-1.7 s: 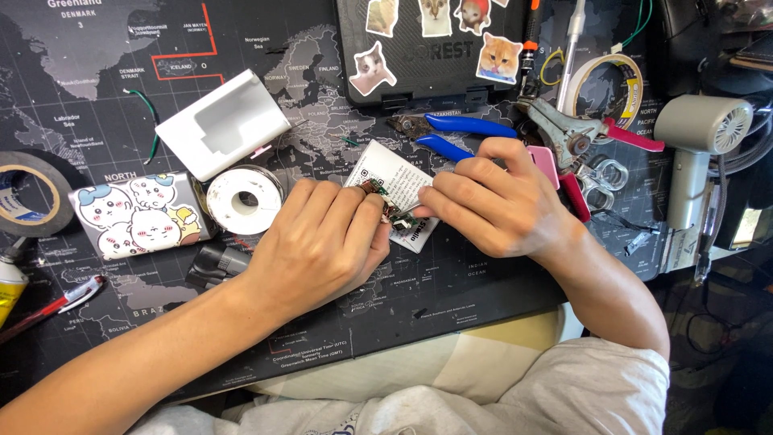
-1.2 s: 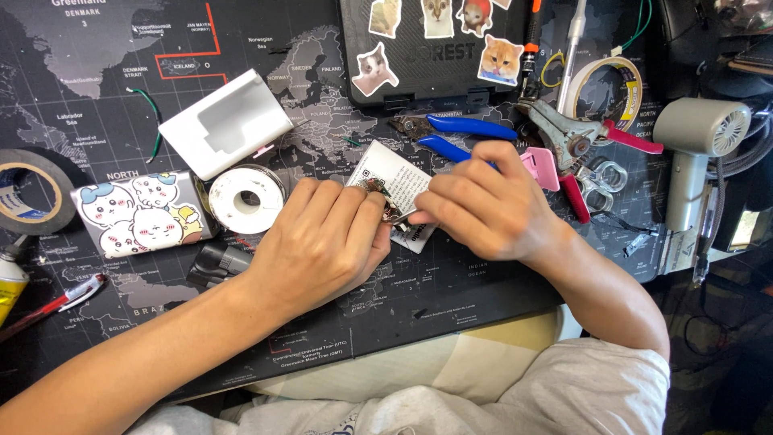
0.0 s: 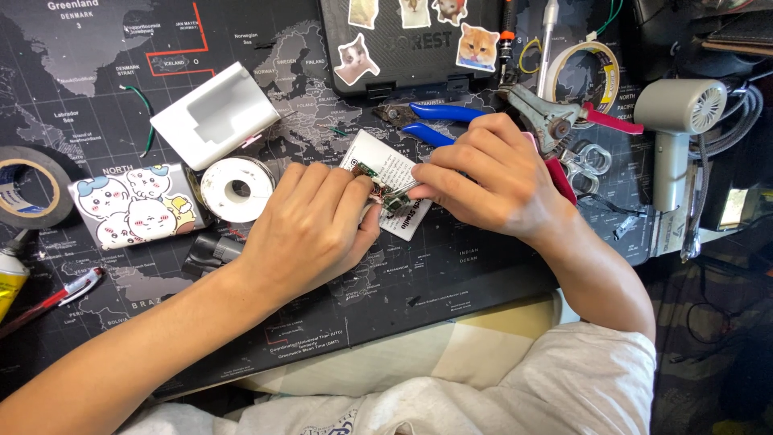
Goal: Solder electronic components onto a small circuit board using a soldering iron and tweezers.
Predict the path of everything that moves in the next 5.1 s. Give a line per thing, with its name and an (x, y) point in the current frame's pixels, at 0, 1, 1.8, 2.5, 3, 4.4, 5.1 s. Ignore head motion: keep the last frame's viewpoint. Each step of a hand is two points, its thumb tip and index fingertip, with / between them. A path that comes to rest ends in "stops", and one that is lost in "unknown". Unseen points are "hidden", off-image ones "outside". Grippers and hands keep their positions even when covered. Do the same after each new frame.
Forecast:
small green circuit board: (382, 191) (391, 182) (377, 179) (375, 173) (380, 182) (399, 189) (399, 188)
curved metal tweezers: (408, 190) (425, 173) (410, 175) (401, 172) (406, 182) (448, 204) (444, 212)
left hand: (375, 201)/(362, 189) (365, 197)/(398, 187) (353, 198)/(372, 201) (362, 195)/(370, 193) (375, 209)/(372, 207) (391, 214)/(391, 213) (397, 225)/(398, 207)
right hand: (407, 188)/(421, 170) (422, 166)/(444, 155) (406, 165)/(427, 161) (396, 165)/(425, 159) (401, 176)/(428, 165) (460, 205)/(465, 193) (459, 210)/(463, 198)

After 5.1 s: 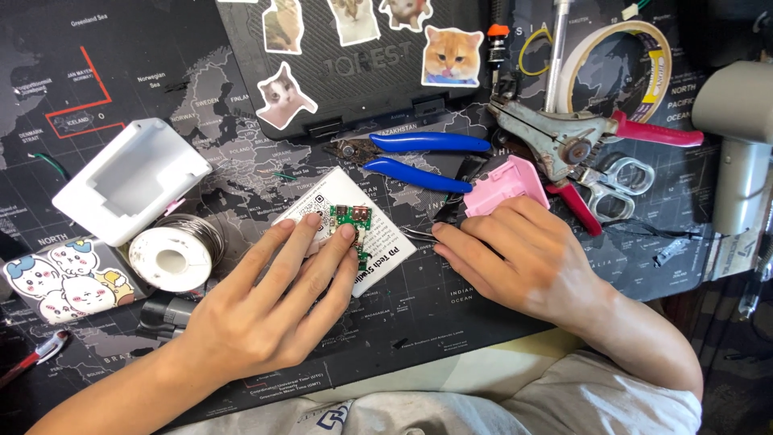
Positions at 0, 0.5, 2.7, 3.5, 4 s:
small green circuit board: (351, 232) (354, 230) (357, 316) (349, 312) (350, 304)
white printed card: (345, 230) (366, 301) stops
curved metal tweezers: (425, 237) (427, 233) (453, 292) stops
black-handled soldering iron: hidden hidden hidden (573, 350) (547, 358)
left hand: (346, 279)/(351, 254) (348, 275)/(353, 252) (341, 361)/(363, 333) (337, 356)/(352, 324) (334, 355)/(349, 318)
right hand: (435, 243)/(439, 230) (438, 243)/(442, 227) outside (583, 368)/(578, 347) (533, 357)/(535, 339)

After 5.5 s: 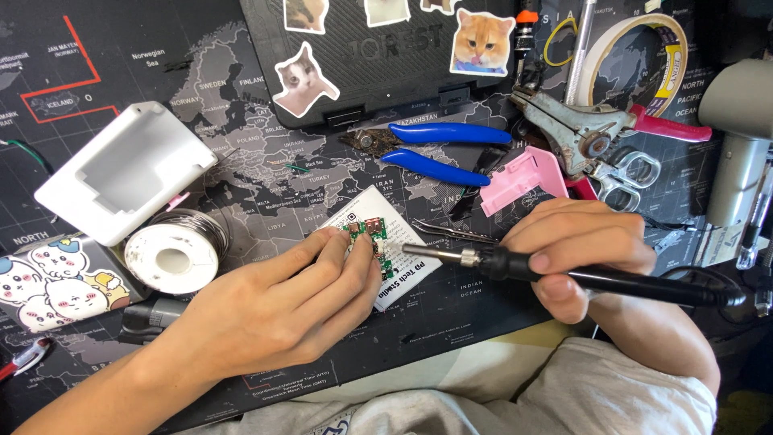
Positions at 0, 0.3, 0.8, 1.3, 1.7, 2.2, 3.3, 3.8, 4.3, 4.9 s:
left hand: (357, 286)/(369, 261) (355, 281)/(370, 258) (357, 280)/(375, 256) (360, 278)/(377, 254) (360, 278)/(377, 256) (359, 272)/(377, 255) (362, 273)/(377, 254) (358, 264)/(379, 252) (358, 267)/(379, 254) (360, 271)/(380, 253)
right hand: (553, 275)/(548, 263) (544, 273)/(543, 263) (518, 259)/(519, 254) (516, 261)/(515, 254) (512, 263)/(511, 255) stops

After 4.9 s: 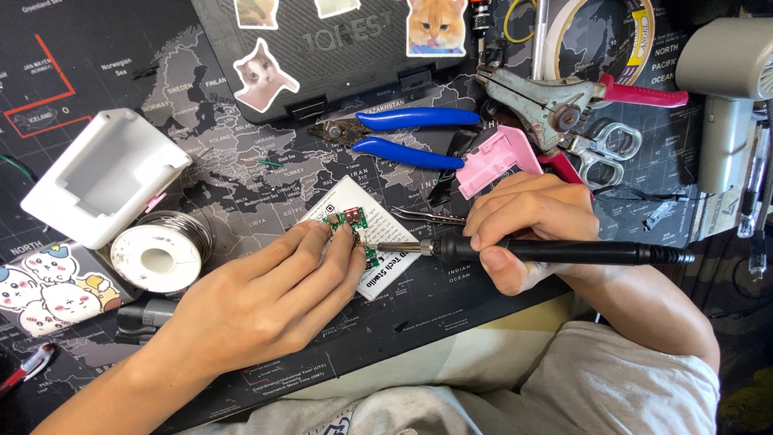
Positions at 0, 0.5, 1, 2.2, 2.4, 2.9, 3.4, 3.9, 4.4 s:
black-handled soldering iron: (523, 250) (565, 251) (582, 254) (583, 247) (581, 246) (579, 216) (505, 206) (407, 208) (411, 209)
left hand: (336, 265)/(356, 247) (336, 262)/(356, 244) (334, 259)/(355, 245) (337, 258)/(352, 247) (344, 257)/(340, 265) (330, 257)/(328, 260) (327, 258)/(337, 245) (345, 265)/(335, 246) (323, 260)/(330, 243)
right hand: (481, 244)/(484, 240) (536, 240)/(525, 237) (579, 248)/(564, 239) (581, 242)/(568, 229) (581, 242)/(564, 226) (615, 247)/(604, 200) (478, 256)/(472, 228) (374, 271)/(395, 249) (379, 278)/(399, 247)

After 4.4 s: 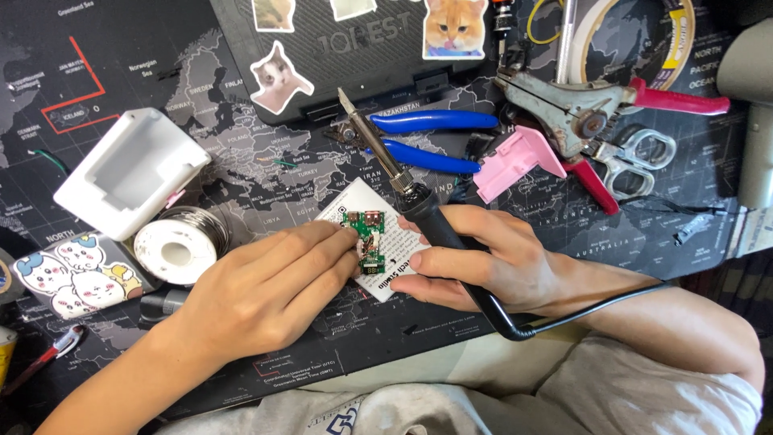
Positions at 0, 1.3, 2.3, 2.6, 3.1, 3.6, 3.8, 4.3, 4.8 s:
small green circuit board: (367, 239) (379, 217) (375, 222) (359, 226) (350, 232) (339, 246) (335, 250) (332, 257) (338, 253)
white printed card: (371, 238) (354, 234) stops
curved metal tweezers: (467, 243) (467, 243) (467, 243) (467, 243) (467, 243) (401, 271) (374, 301) hidden hidden
black-handled soldering iron: (432, 221) (546, 225) outside outside hidden hidden hidden hidden hidden
left hand: (343, 271)/(351, 254) (361, 267)/(362, 240) (350, 243)/(358, 236) (328, 237)/(340, 238) (329, 249)/(333, 244) (323, 261)/(321, 259) (321, 268)/(316, 265) (314, 298)/(314, 278) (322, 302)/(322, 274)
right hand: (397, 288)/(419, 260) (539, 281)/(540, 230) outside outside outside (416, 220)/(428, 206) (413, 243)/(415, 221) (383, 263)/(379, 256) (390, 276)/(373, 262)

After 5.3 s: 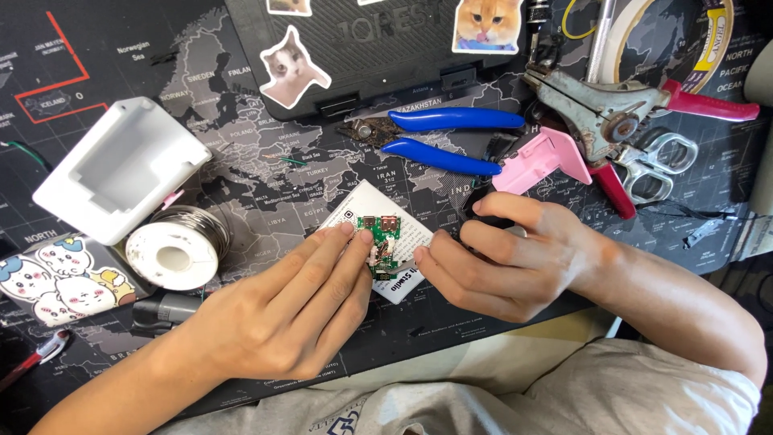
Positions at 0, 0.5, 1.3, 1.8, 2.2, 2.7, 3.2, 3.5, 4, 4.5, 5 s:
curved metal tweezers: hidden hidden (412, 249) (415, 246) (417, 241) (413, 243) (412, 241) (414, 239) (413, 241) (414, 237) (411, 277)
left hand: (363, 288)/(364, 266) (365, 293)/(365, 266) (367, 286)/(365, 265) (368, 273)/(361, 257) (372, 279)/(364, 259) (371, 275)/(366, 259) (370, 278)/(365, 258) (371, 279)/(365, 259) (368, 282)/(365, 258) (369, 282)/(364, 259) (361, 279)/(359, 257)
right hand: (436, 273)/(420, 254) (434, 277)/(419, 258) (426, 250)/(437, 227) (426, 254)/(441, 228) (428, 248)/(441, 225) (425, 249)/(440, 226) (425, 244)/(440, 224) (429, 243)/(442, 225) (427, 244)/(444, 226) (431, 244)/(444, 222) (397, 267)/(393, 241)

